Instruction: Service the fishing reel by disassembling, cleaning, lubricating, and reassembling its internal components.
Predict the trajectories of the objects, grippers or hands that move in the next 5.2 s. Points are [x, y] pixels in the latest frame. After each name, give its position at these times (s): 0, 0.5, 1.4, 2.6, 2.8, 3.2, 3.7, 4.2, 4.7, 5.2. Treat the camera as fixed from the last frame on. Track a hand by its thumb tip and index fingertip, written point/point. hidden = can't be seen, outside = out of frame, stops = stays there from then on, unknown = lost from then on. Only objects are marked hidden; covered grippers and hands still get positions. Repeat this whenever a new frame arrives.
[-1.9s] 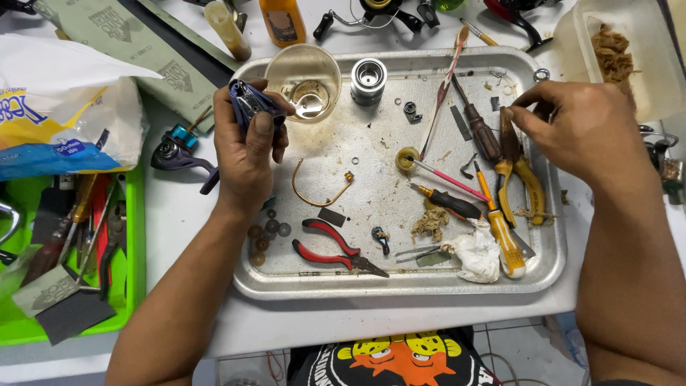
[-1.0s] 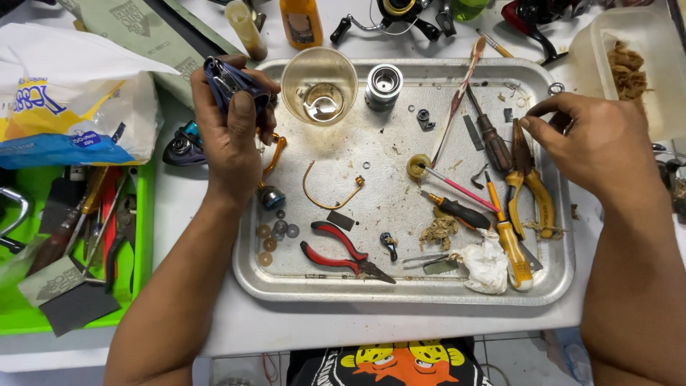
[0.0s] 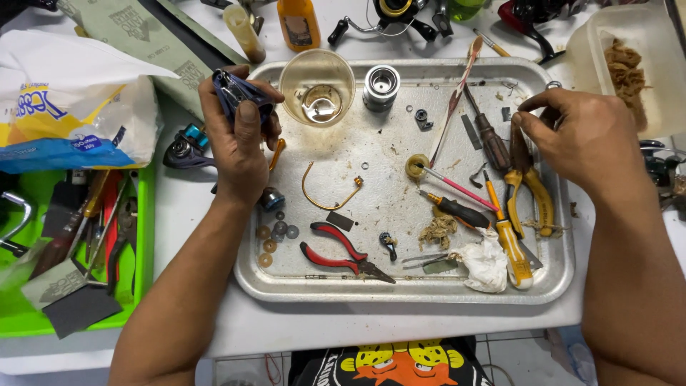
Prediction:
dark blue-purple reel rotor: [239, 94] [240, 96] [247, 97] [206, 92] [226, 100] [275, 120] [311, 148] [297, 128] [295, 125] [294, 120]
crumpled white tissue: [485, 264] [485, 264] [485, 264] [485, 264] [485, 264] [485, 264] [485, 264] [495, 264] [457, 241] [619, 227]
brown fibrous wad: [438, 229] [438, 229] [438, 229] [438, 229] [438, 229] [438, 229] [438, 229] [438, 229] [451, 237] [598, 212]
left hand: [247, 103]/[247, 80] [248, 104]/[246, 82] [257, 105]/[253, 81] [204, 101]/[212, 64] [227, 110]/[235, 75] [291, 140]/[277, 90] [335, 169]/[315, 113] [313, 147]/[299, 93] [310, 142]/[298, 92] [310, 139]/[298, 89]
right hand: [516, 117]/[526, 109] [499, 129]/[517, 122] [457, 220]/[476, 203] [425, 210]/[439, 185] [429, 214]/[437, 192] [454, 243]/[456, 232] [463, 241]/[463, 210] [500, 260]/[503, 248] [470, 245]/[471, 235] [601, 223]/[597, 191]

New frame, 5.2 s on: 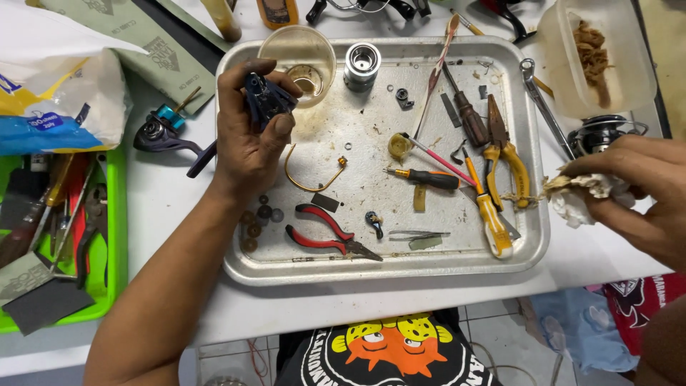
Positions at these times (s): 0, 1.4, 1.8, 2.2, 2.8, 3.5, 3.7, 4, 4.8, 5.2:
dark blue-purple reel rotor: [267, 100] [159, 94] [168, 99] [184, 102] [182, 111] [223, 134] [219, 134] [225, 129] [240, 121] [235, 126]
clear plastic cup with brown liquid: [299, 65] outside [306, 1] [315, 54] [320, 97] [306, 113] [308, 102] stops
crumpled white tissue: [587, 199] [537, 220] stops
brown fibrous wad: [568, 186] [516, 202] stops
left hand: [285, 119]/[270, 68] [162, 104]/[157, 68] [172, 108]/[164, 74] [194, 113]/[178, 79] [192, 121]/[170, 84] [236, 150]/[213, 108] [232, 150]/[213, 109] [240, 145]/[219, 103] [257, 134]/[231, 92] [250, 143]/[226, 98]
right hand: [570, 198]/[566, 167] [298, 18]/outside [318, 62]/outside [328, 112]/[286, 6] [345, 146]/[289, 64] [329, 163]/[284, 81] [328, 171]/[288, 79] [372, 154]/[349, 72] [449, 157]/[454, 136] [462, 187]/[481, 169]

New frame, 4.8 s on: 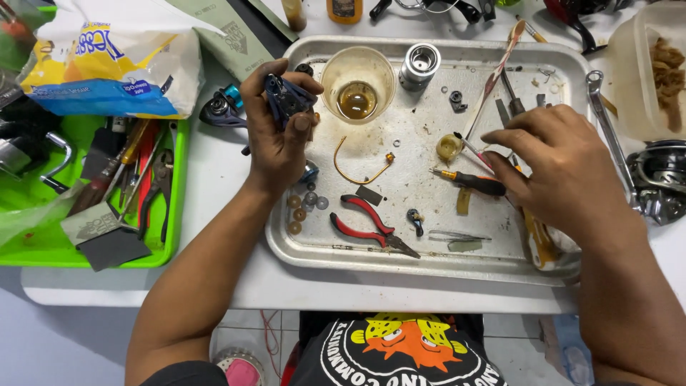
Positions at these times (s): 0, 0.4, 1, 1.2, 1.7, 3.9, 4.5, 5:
dark blue-purple reel rotor: [287, 99] [282, 103] [281, 106] [283, 105] [286, 103] [114, 80] [20, 166] [136, 146]
clear plastic cup with brown liquid: [358, 86] [358, 86] [358, 86] [358, 86] [358, 86] hidden [212, 198] [203, 192]
left hand: [301, 112]/[283, 70] [294, 120]/[277, 76] [294, 124]/[277, 79] [296, 124]/[278, 77] [298, 120]/[281, 76] [123, 85]/[88, 39] [32, 221]/outside [160, 177]/[97, 95]
right hand: [483, 158]/[491, 137] [492, 191]/[515, 176] [478, 202]/[483, 170] [478, 201]/[487, 177] [477, 204]/[484, 181] unknown

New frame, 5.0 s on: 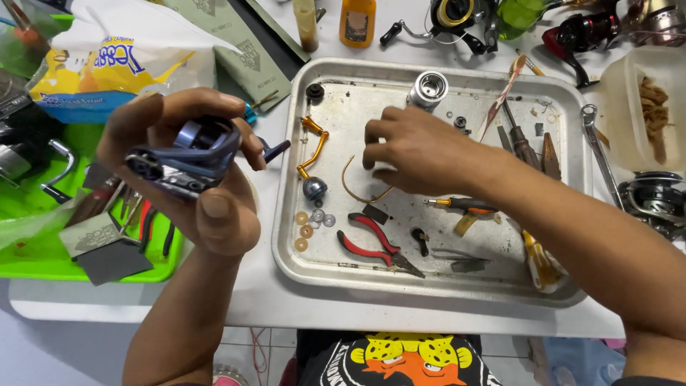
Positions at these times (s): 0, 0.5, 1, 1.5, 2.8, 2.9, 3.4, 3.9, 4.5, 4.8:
dark blue-purple reel rotor: [188, 157] [204, 152] [206, 145] [209, 140] [206, 137] [203, 138] [273, 139] [340, 146] [359, 163] [380, 177]
left hand: [209, 188]/[155, 107] [229, 183]/[179, 108] [229, 172]/[183, 105] [232, 169]/[187, 104] [228, 162]/[183, 97] [225, 163]/[182, 96] [292, 163]/[261, 100] [357, 162]/[339, 112] [381, 187]/[368, 133] [404, 204]/[393, 144]
right hand: [375, 181]/[373, 166] [374, 196]/[383, 187] [363, 93]/[371, 82] [367, 79]/[374, 85] [372, 99]/[364, 100] [371, 100]/[362, 100] [444, 116]/[439, 106] [471, 145]/[466, 133] [442, 145]/[441, 138] [435, 192]/[431, 183]

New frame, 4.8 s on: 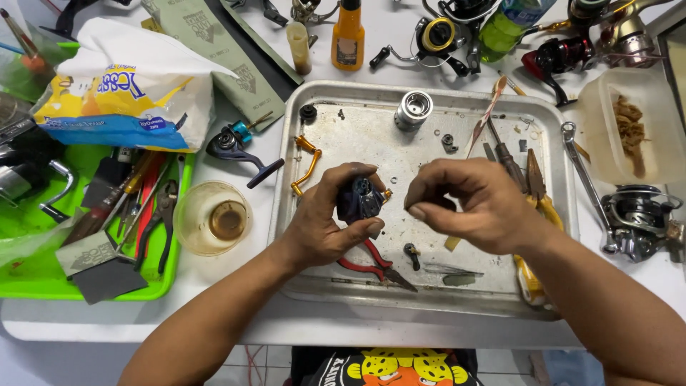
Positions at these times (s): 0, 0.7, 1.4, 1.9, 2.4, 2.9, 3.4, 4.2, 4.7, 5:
dark blue-purple reel rotor: [360, 199] [374, 207] [385, 214] [380, 217] [352, 185] [348, 182] [345, 181] [387, 234] [386, 235] [376, 208]
black and orange screwdriver: [455, 223] [455, 223] [455, 223] [455, 223] [455, 223] [455, 223] [459, 219] [472, 220] [475, 210] [485, 224]
left hand: [383, 225]/[372, 168] [398, 230]/[387, 178] [403, 233]/[404, 190] [395, 235]/[402, 199] [363, 199]/[370, 170] [362, 197]/[365, 166] [359, 195]/[361, 158] [404, 264]/[423, 233] [400, 260]/[418, 224] [391, 222]/[397, 187]
right hand: [412, 213]/[408, 205] [401, 219]/[401, 210] [403, 223]/[407, 197] [399, 224]/[401, 201] [477, 193]/[473, 182] [492, 201]/[504, 185] [459, 234]/[466, 207] [466, 232]/[461, 217] [473, 223]/[466, 203] [471, 233]/[475, 209]

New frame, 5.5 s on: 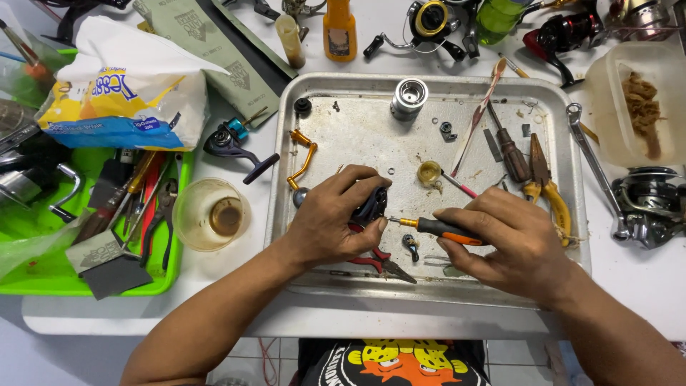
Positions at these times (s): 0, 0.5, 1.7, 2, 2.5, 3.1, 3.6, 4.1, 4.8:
dark blue-purple reel rotor: [370, 204] [370, 204] [371, 199] [373, 202] [372, 198] [371, 196] [367, 191] [360, 184] [357, 197]
black and orange screwdriver: [442, 229] [436, 230] [437, 224] [441, 221] [440, 215] [439, 210] [433, 212] [443, 218] [438, 218]
left hand: [382, 221]/[389, 182] [383, 221]/[387, 181] [389, 210]/[383, 177] [391, 215]/[386, 181] [390, 209]/[385, 175] [390, 208]/[383, 173] [385, 205]/[379, 169] [377, 197]/[373, 161] [371, 213]/[374, 171]
right hand: [437, 238]/[440, 212] [433, 238]/[435, 213] [441, 243]/[464, 225] [448, 230]/[467, 217] [453, 219]/[466, 219] [452, 222]/[461, 197] [445, 225]/[452, 197] [454, 231]/[462, 206] [452, 236]/[449, 208]

